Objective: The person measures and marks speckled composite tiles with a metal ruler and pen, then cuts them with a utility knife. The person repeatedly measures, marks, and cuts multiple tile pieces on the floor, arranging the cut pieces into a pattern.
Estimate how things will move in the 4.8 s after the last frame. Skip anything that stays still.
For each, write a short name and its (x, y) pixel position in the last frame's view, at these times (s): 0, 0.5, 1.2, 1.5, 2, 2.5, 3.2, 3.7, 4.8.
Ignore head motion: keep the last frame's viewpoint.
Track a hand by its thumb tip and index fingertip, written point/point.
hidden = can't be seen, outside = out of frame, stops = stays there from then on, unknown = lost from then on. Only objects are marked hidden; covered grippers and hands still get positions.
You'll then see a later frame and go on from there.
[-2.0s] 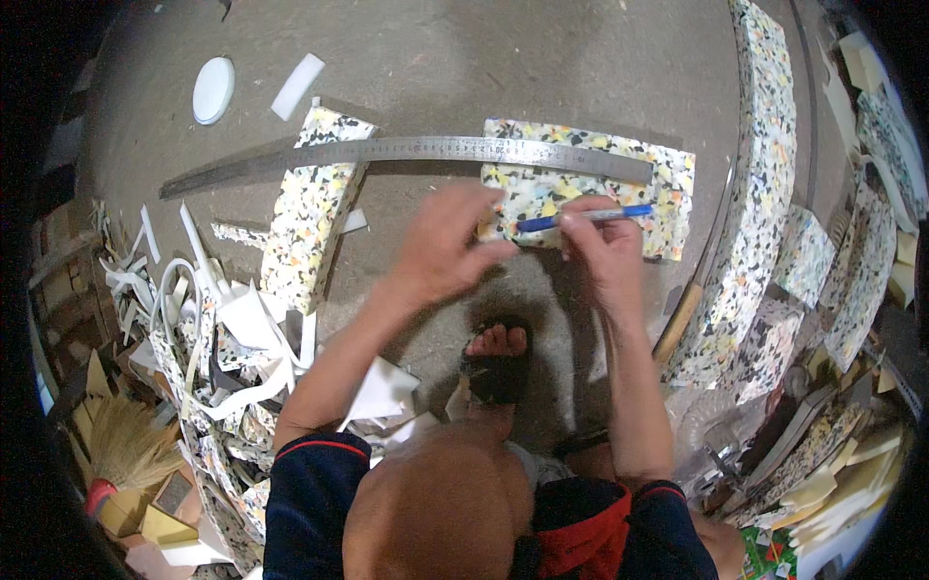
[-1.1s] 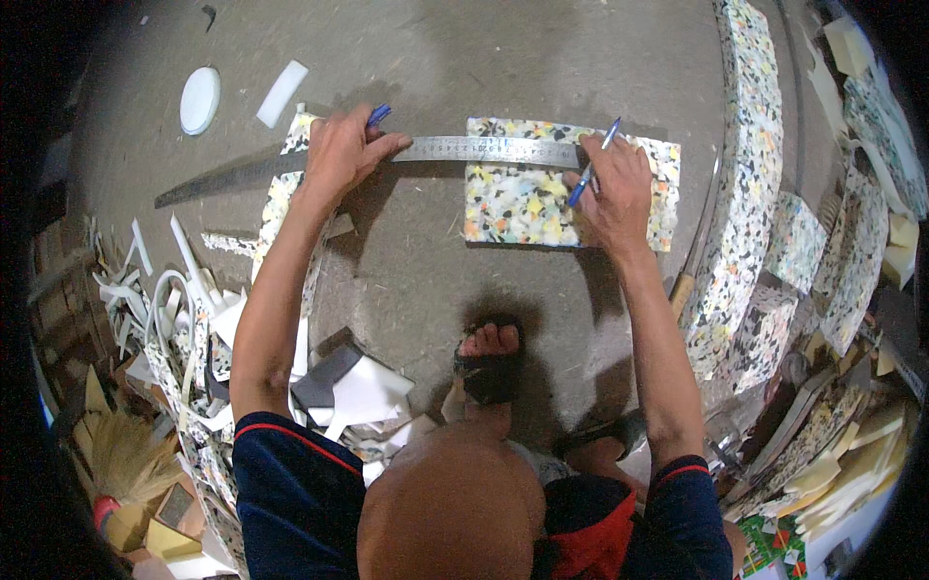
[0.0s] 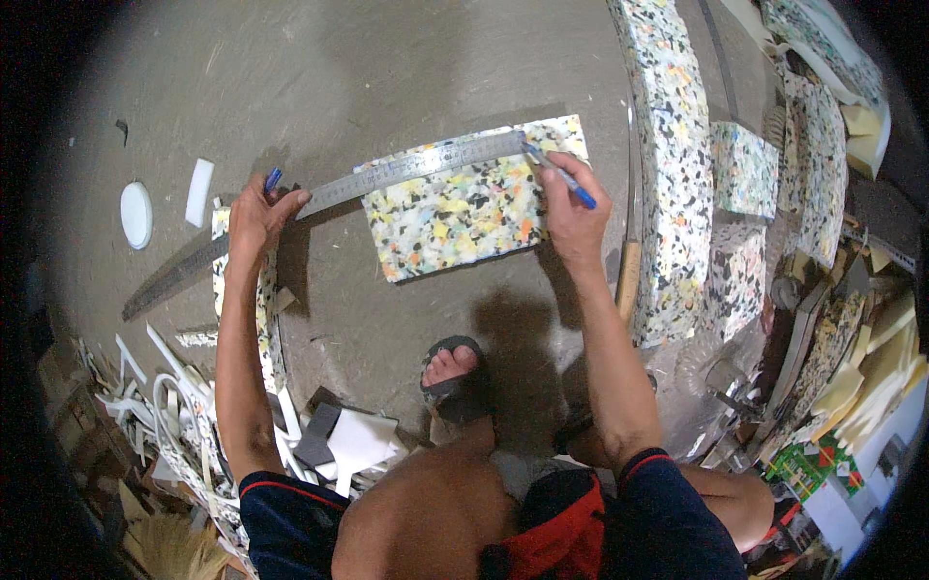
long metal ruler: (312, 202) (316, 199) (313, 200) (322, 270) (306, 301) (312, 295) (336, 277) (338, 272) (358, 339)
blue ballpoint pen: (560, 175) (554, 161) (574, 180) (589, 243) (526, 223) (540, 228) (592, 259) (566, 257) (568, 343)
blue pen cap: (273, 180) (272, 181) (270, 181) (282, 253) (297, 259) (308, 250) (299, 257) (291, 261) (355, 312)
left hand: (302, 193)/(272, 198) (302, 195)/(272, 198) (299, 197)/(268, 202) (314, 270)/(282, 274) (332, 276)/(296, 280) (340, 270)/(303, 273) (332, 270)/(299, 270) (324, 270)/(287, 275) (380, 335)/(343, 318)
right hand: (551, 169)/(553, 152) (543, 162)/(545, 147) (562, 179)/(558, 166) (563, 246)/(574, 212) (504, 245)/(508, 206) (513, 246)/(522, 213) (584, 258)/(583, 228) (557, 255)/(557, 235) (548, 335)/(564, 301)

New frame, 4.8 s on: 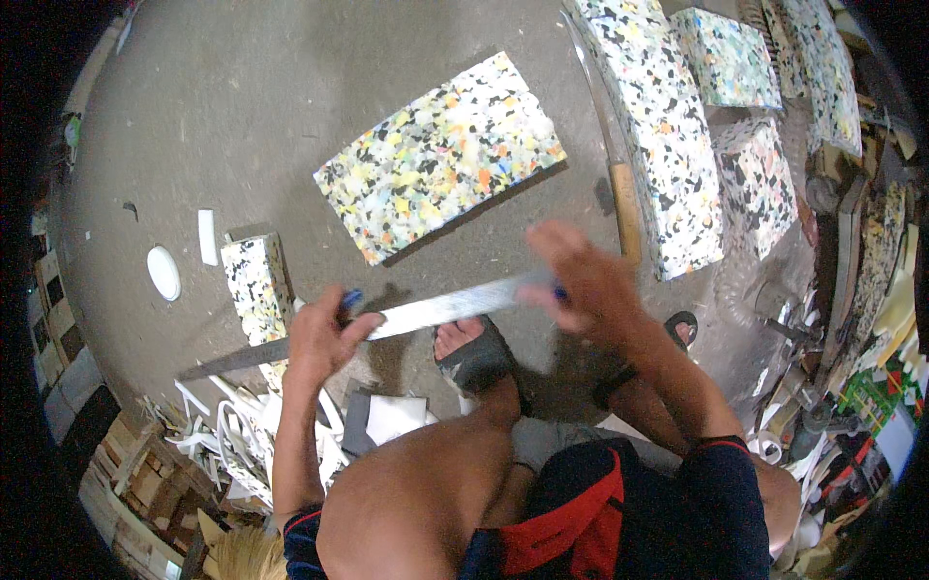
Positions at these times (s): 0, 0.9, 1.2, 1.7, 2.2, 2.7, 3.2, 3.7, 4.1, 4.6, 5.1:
long metal ruler: (363, 326) (435, 97) (442, 100) (445, 103) (450, 103) (462, 115) (465, 116) (458, 105) (456, 105) (394, 63) (348, 88)
blue ballpoint pen: (556, 289) (550, 285) (551, 285) (550, 285) (537, 127) (488, 115) (552, 218) (443, 27) (578, 209) (523, 226) (503, 250)
blue pen cap: (350, 302) (456, 152) (460, 148) (459, 147) (466, 147) (471, 147) (472, 144) (473, 147) (385, 88) (333, 20) hidden
left hand: (376, 318)/(342, 310) (493, 199)/(445, 142) (497, 200)/(440, 118) (495, 197)/(440, 115) (496, 195)/(446, 117) (497, 194)/(451, 126) (499, 187)/(453, 147) (503, 192)/(451, 131) (423, 114)/(394, 99) (370, 9)/(366, 10) (276, 4)/outside
right hand: (533, 284)/(541, 244) (529, 286)/(554, 280) (530, 286)/(554, 279) (526, 288)/(553, 283) (514, 118)/(519, 108) (476, 125)/(477, 101) (541, 225)/(540, 201) (417, 40)/(445, 42) (556, 203)/(570, 206) (497, 238)/(513, 220) (471, 246)/(477, 267)

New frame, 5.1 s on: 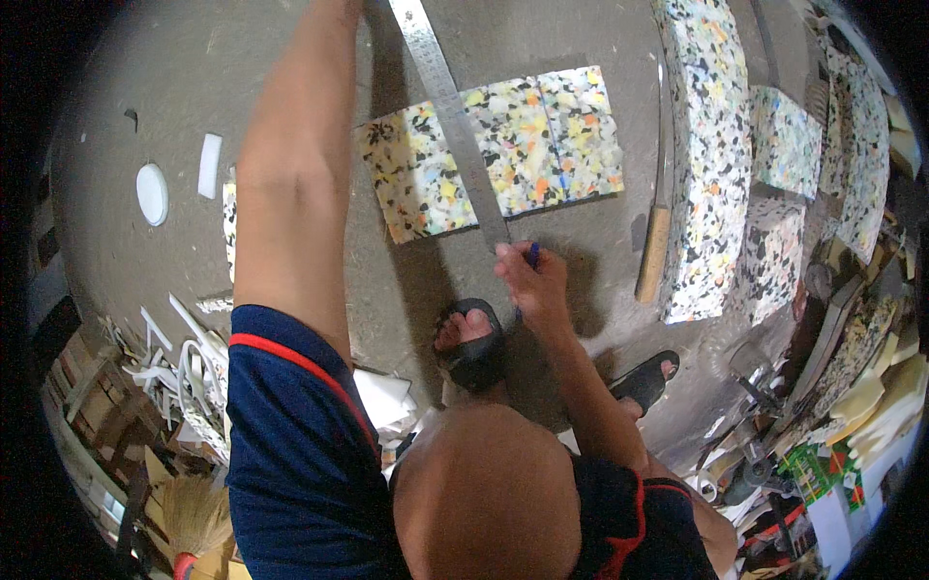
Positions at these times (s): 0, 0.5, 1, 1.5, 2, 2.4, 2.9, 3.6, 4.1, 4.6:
long metal ruler: (421, 43) (417, 39) (409, 26) (427, 23) (322, 60) (225, 207) stops
blue ballpoint pen: (531, 258) (507, 192) (496, 181) (486, 171) (561, 262) (791, 309) (772, 366) (846, 387) (657, 311) (621, 324)
blue pen cap: hidden hidden hidden hidden outside (345, 187) (546, 222) (572, 253) (555, 324) (569, 320)
left hand: outside outside outside outside outside (343, 205)/(340, 194) (545, 239)/(547, 213) (567, 265)/(570, 252) (544, 290)/(533, 280) (526, 93)/(494, 97)
right hand: (502, 246)/(500, 268) (482, 225)/(482, 250) (484, 228)/(486, 251) (485, 226)/(482, 251) (481, 262)/(503, 249) (689, 211)/(673, 206) (686, 218)/(671, 208) (663, 236)/(654, 239) (588, 277)/(596, 286) (641, 256)/(665, 230)

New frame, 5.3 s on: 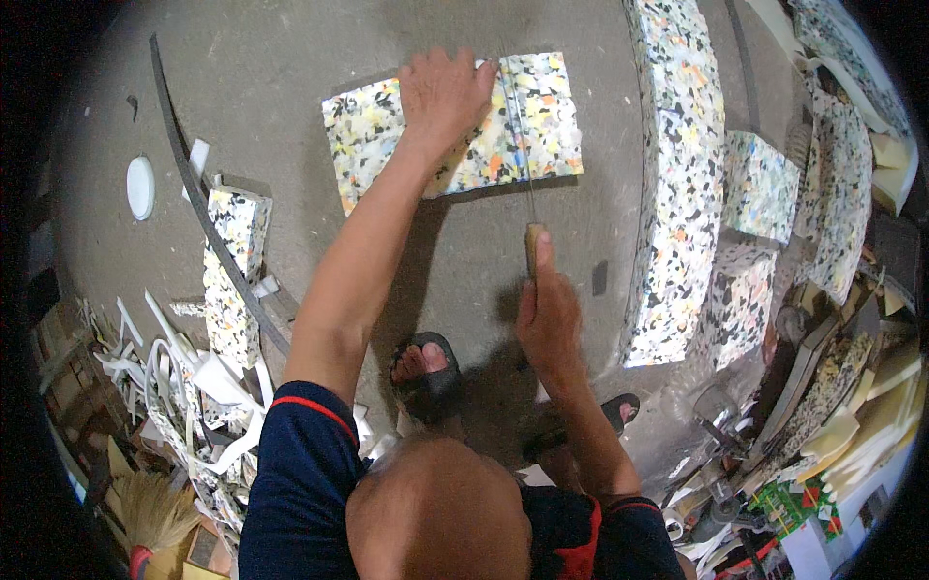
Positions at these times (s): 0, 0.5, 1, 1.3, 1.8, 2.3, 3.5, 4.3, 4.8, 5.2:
long wooden-handled knife: (528, 196) (523, 194) (520, 153) (526, 185) (527, 174) (525, 177) (520, 200) (524, 268) (621, 253) (615, 263)
wide speckled foam block: (453, 133) (453, 135) (454, 129) (455, 126) (455, 124) (454, 126) (456, 126) (410, 126) (368, 154) (368, 154)
left hand: (491, 66)/(461, 64) (492, 68)/(464, 63) (490, 65)/(466, 61) (486, 65)/(462, 60) (482, 64)/(460, 64) (482, 63)/(459, 64) (478, 57)/(452, 64) (437, 47)/(416, 53) (532, 111)/(493, 57) (544, 117)/(510, 42)
right hand: (533, 286)/(547, 237) (531, 291)/(543, 239) (520, 249)/(533, 189) (531, 289)/(541, 233) (526, 278)/(534, 223) (527, 281)/(536, 227) (519, 301)/(527, 250) (531, 361)/(536, 325) (584, 336)/(617, 317) (674, 319)/(695, 314)

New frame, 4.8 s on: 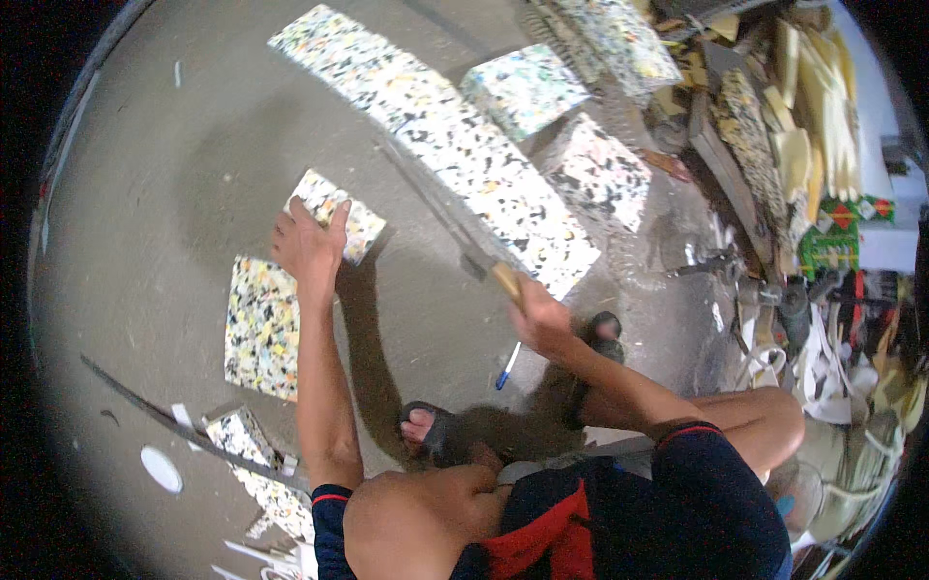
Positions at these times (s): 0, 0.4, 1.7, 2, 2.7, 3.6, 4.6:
small speckled foam offcut: (338, 215) (337, 217) (284, 495) (294, 489) (281, 466) (361, 396) (313, 356)
long speckled foam strip: (447, 138) (447, 138) (430, 133) (433, 154) (401, 198) (391, 230) (401, 213)
left hand: (334, 216)/(286, 207) (344, 212)/(284, 191) (247, 495)/(245, 492) (256, 496)/(261, 499) (238, 476)/(249, 464) (306, 409)/(320, 397) (253, 368)/(260, 351)
right hand: (511, 311)/(519, 277) (555, 237)/(569, 217) (527, 148)/(536, 140) (525, 151)/(552, 149) (453, 231)/(472, 216) (467, 236)/(463, 221) (456, 213)/(450, 194)

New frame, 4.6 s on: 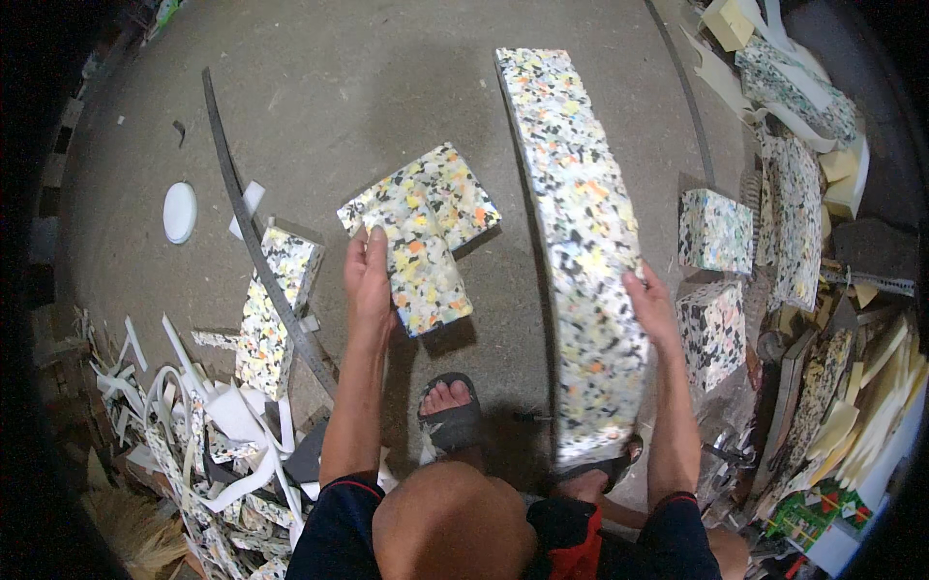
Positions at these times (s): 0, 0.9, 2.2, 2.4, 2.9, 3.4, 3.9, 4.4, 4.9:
small speckled foam offcut: (420, 271) (376, 232) (377, 234) (377, 232) (389, 211) (355, 200) (351, 210) (358, 204) (358, 201)
long speckled foam strip: (588, 239) (594, 222) (594, 222) (592, 218) (596, 219) (491, 233) (458, 257) (459, 263) (462, 268)
left hand: (374, 230)/(387, 225) (347, 212)/(351, 220) (359, 217)/(355, 227) (359, 213)/(355, 227) (363, 191)/(343, 198) (330, 180)/(324, 184) (330, 185)/(323, 198) (367, 150)/(352, 138) (365, 149)/(351, 141)
right hand: (623, 276)/(623, 259) (437, 295)/(421, 234) (480, 247)/(510, 199) (594, 206)/(637, 198) (620, 206)/(632, 175) (532, 232)/(541, 201) (498, 303)/(517, 253) (501, 306)/(514, 259) (500, 299)/(525, 253)

